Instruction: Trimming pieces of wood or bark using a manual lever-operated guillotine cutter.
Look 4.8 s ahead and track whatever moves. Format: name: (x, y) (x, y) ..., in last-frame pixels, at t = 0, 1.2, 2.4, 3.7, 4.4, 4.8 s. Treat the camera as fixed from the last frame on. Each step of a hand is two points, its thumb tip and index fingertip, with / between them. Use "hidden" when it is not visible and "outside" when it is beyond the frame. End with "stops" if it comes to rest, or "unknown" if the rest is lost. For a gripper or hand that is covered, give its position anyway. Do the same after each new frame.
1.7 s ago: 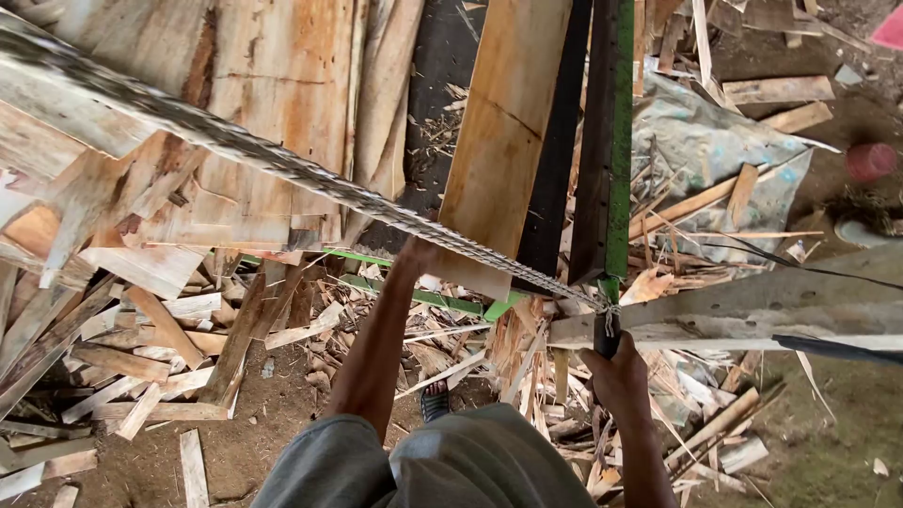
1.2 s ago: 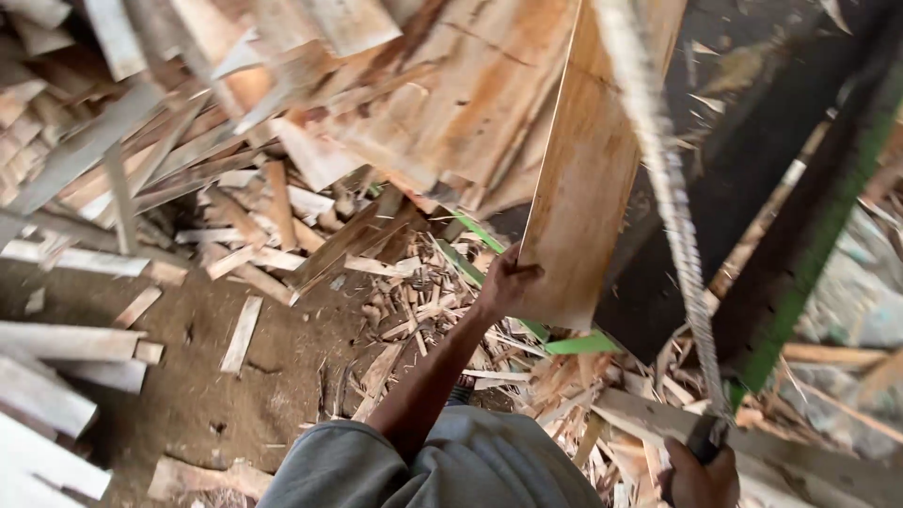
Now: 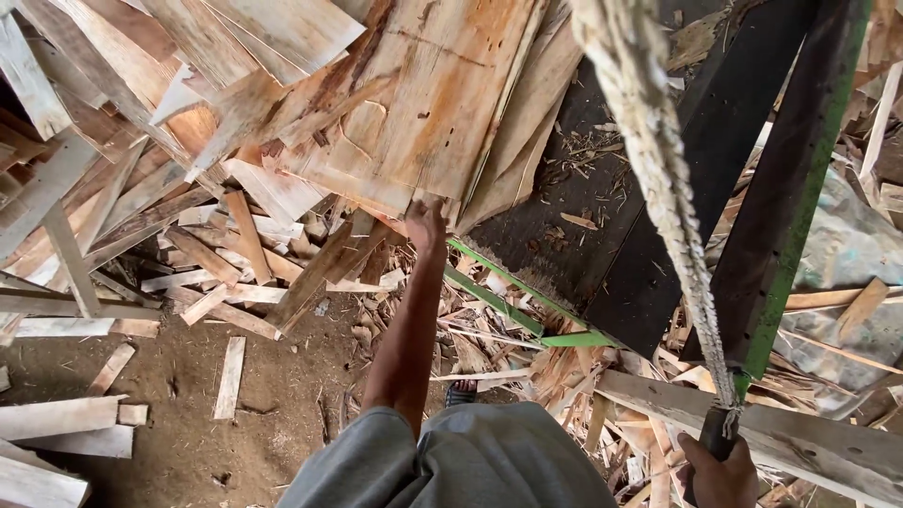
green guillotine blade lever with black handle: (783, 219) (770, 242) (801, 309) stops
orange veneer sheet with small dark holes: (430, 92) (499, 144) (591, 190) (584, 190) (586, 191) (578, 207)
short thin wood sliver: hidden hidden hidden (621, 312) (622, 300) (626, 368)
left hand: (437, 197)/(417, 196) (512, 269)/(514, 271) (530, 333)/(535, 300) (508, 292)/(513, 280) (517, 292)/(516, 272) (520, 293)/(519, 269)
right hand: (683, 436)/(704, 445) (680, 433)/(706, 442) (594, 360)/(594, 344) (561, 307)/(608, 288) (595, 350)/(619, 343) (625, 408)/(629, 407)

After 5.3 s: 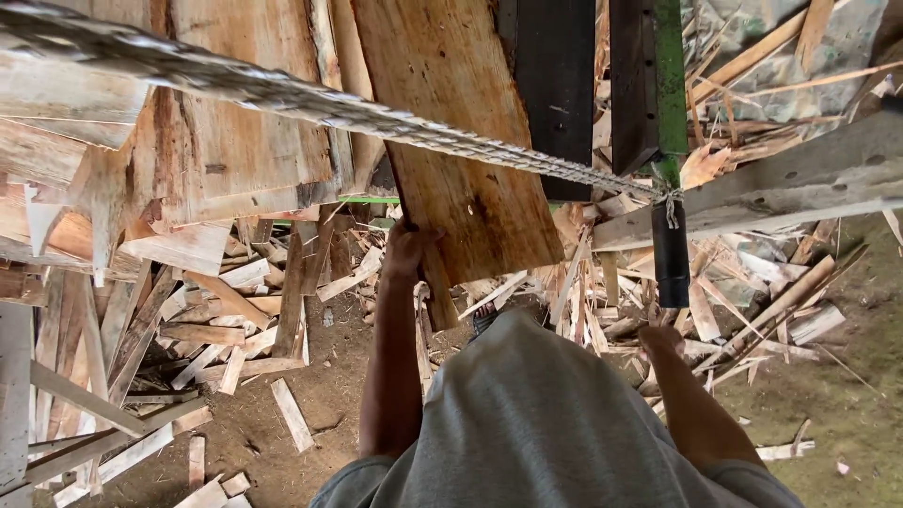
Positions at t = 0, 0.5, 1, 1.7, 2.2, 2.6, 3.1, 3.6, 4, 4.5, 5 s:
green guillotine blade lever with black handle: (653, 106) (653, 106) (653, 106) (653, 106) (679, 66) (667, 59) (670, 69) (663, 80) (652, 74) (645, 85) (633, 88)
orange veneer sheet with small dark holes: (454, 120) (460, 143) (498, 127) (528, 110) (526, 124) (516, 128) (518, 136) (533, 111) (531, 102) (530, 102) (540, 94)
left hand: (438, 230)/(433, 215) (461, 273)/(427, 245) (467, 267)/(458, 240) (485, 269)/(465, 238) (482, 311)/(457, 278) (479, 310)/(455, 282) (484, 303)/(461, 271) (489, 250)/(470, 218) (490, 230)/(475, 198) (501, 221)/(493, 196) (499, 217)/(490, 202)
right hand: (638, 331)/(665, 334) (528, 273)/(524, 256) (556, 267)/(560, 242) (677, 262)/(648, 254) (683, 287)/(670, 255) (687, 281)/(671, 247) (688, 289)/(674, 252) (678, 288)/(668, 256) (671, 287)/(662, 258) (669, 288)/(665, 268) (636, 290)/(649, 279)

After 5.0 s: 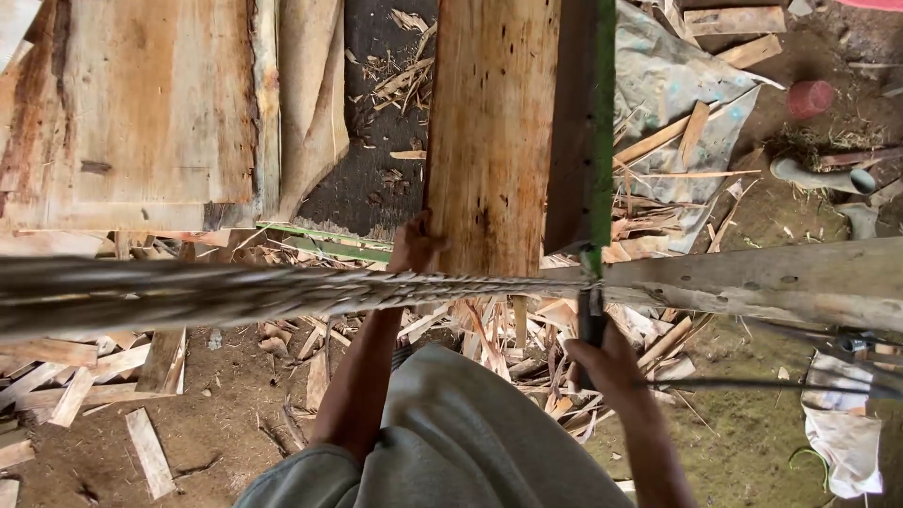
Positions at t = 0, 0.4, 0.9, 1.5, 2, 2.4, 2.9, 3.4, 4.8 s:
green guillotine blade lever with black handle: (586, 155) (583, 160) (574, 160) (621, 165) (624, 171) (633, 177) (633, 177) (633, 177) (605, 162)
orange veneer sheet with small dark holes: (490, 134) (496, 126) (500, 127) (487, 122) (467, 153) (477, 151) (512, 153) (492, 164) (490, 131)
left hand: (438, 248)/(429, 231) (455, 198)/(449, 174) (455, 201)/(442, 169) (425, 202)/(427, 192) (392, 305)/(395, 288) (396, 293)/(397, 275) (514, 295)/(498, 265) (460, 295)/(480, 291) (450, 226)/(449, 221)
right hand: (566, 340)/(578, 329) (564, 336)/(576, 326) (533, 330)/(549, 318) (572, 324)/(584, 325) (609, 323)/(565, 314) (492, 305)/(516, 271) (435, 305)/(450, 263) (515, 304)/(500, 304) (580, 328)/(590, 308)

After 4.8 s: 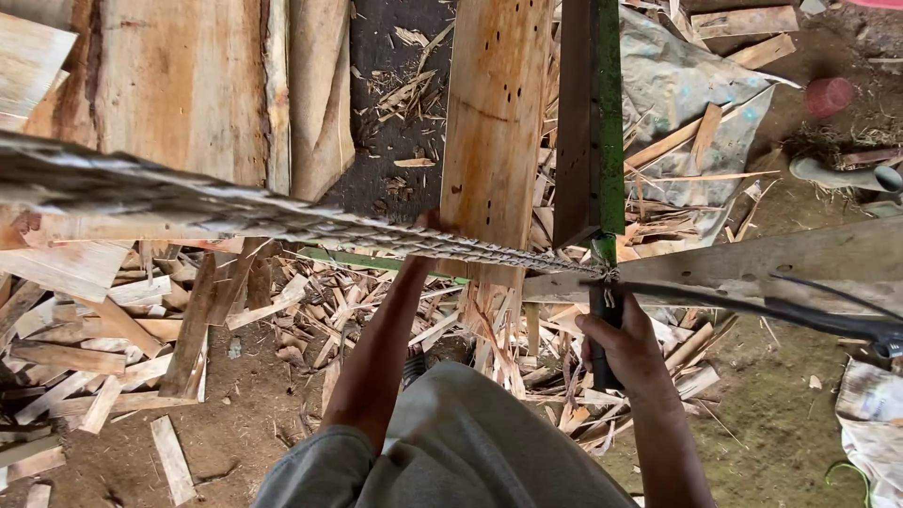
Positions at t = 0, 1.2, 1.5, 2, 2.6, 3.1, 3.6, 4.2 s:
green guillotine blade lever with black handle: (594, 155) (602, 150) (581, 157) (588, 148) (571, 111) (558, 144) stops
orange veneer sheet with small dark holes: (494, 134) (507, 125) (523, 128) (483, 122) (437, 137) (209, 188) outside outside
left hand: (457, 226)/(456, 221) (477, 196)/(472, 184) (476, 197)/(466, 202) (443, 221)/(441, 206) (433, 275)/(429, 253) (365, 302)/(342, 278) outside (241, 221)/(198, 237)
right hand: (579, 318)/(590, 299) (581, 308)/(594, 297) (533, 319)/(544, 310) (555, 314)/(567, 311) (568, 311)/(602, 278) (535, 314)/(538, 285) (449, 294)/(455, 274) (429, 325)/(435, 304)

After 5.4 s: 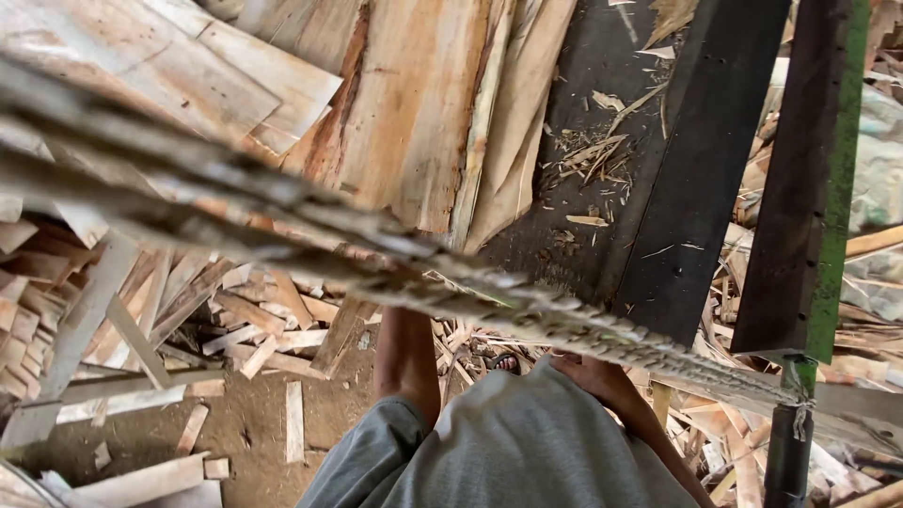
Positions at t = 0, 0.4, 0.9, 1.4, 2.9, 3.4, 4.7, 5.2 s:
green guillotine blade lever with black handle: (807, 212) (807, 212) (807, 212) (807, 212) (828, 246) (820, 250) (795, 255) (796, 251)
pale veneer sheet with bark edges: (416, 113) (443, 81) (506, 138) (610, 157) (620, 220) (628, 232) (627, 258) (641, 220)
left hand: (392, 181)/(380, 196) (403, 171)/(395, 166) (495, 303)/(506, 296) (497, 291)/(520, 294) (568, 342)/(554, 336) (558, 360)/(554, 353) (551, 389)/(542, 381) (593, 326)/(591, 309)
right hand: (552, 362)/(554, 343) (547, 299)/(546, 282) (567, 271)/(591, 245) (627, 304)/(647, 287) (773, 440)/(781, 426) (765, 441)/(776, 421) (759, 443)/(769, 434) (740, 441)/(751, 426)

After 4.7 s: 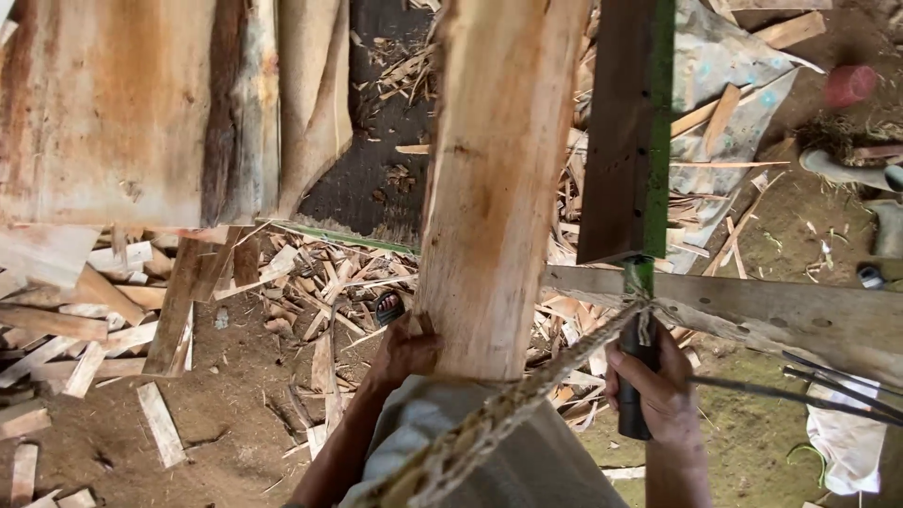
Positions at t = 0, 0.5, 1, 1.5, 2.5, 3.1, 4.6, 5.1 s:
green guillotine blade lever with black handle: (631, 162) (636, 158) (653, 162) (636, 159) (668, 136) (675, 167) (744, 211) (744, 211)
pale veneer sheet with bark edges: (501, 183) (515, 142) (531, 114) (530, 110) (501, 84) (498, 92) (590, 104) (537, 108)
left hand: (437, 338)/(429, 330) (470, 263)/(466, 247) (489, 198)/(480, 188) (494, 194)/(484, 182) (507, 248)/(480, 194) (486, 204)/(459, 170) (491, 175)/(533, 171) (474, 212)/(490, 200)
right hand: (614, 353)/(622, 342) (601, 351)/(610, 335) (606, 342)/(618, 327) (587, 326)/(601, 324) (598, 323)/(611, 321) (602, 331)/(607, 322) (497, 307)/(515, 293) (512, 359)/(520, 331)

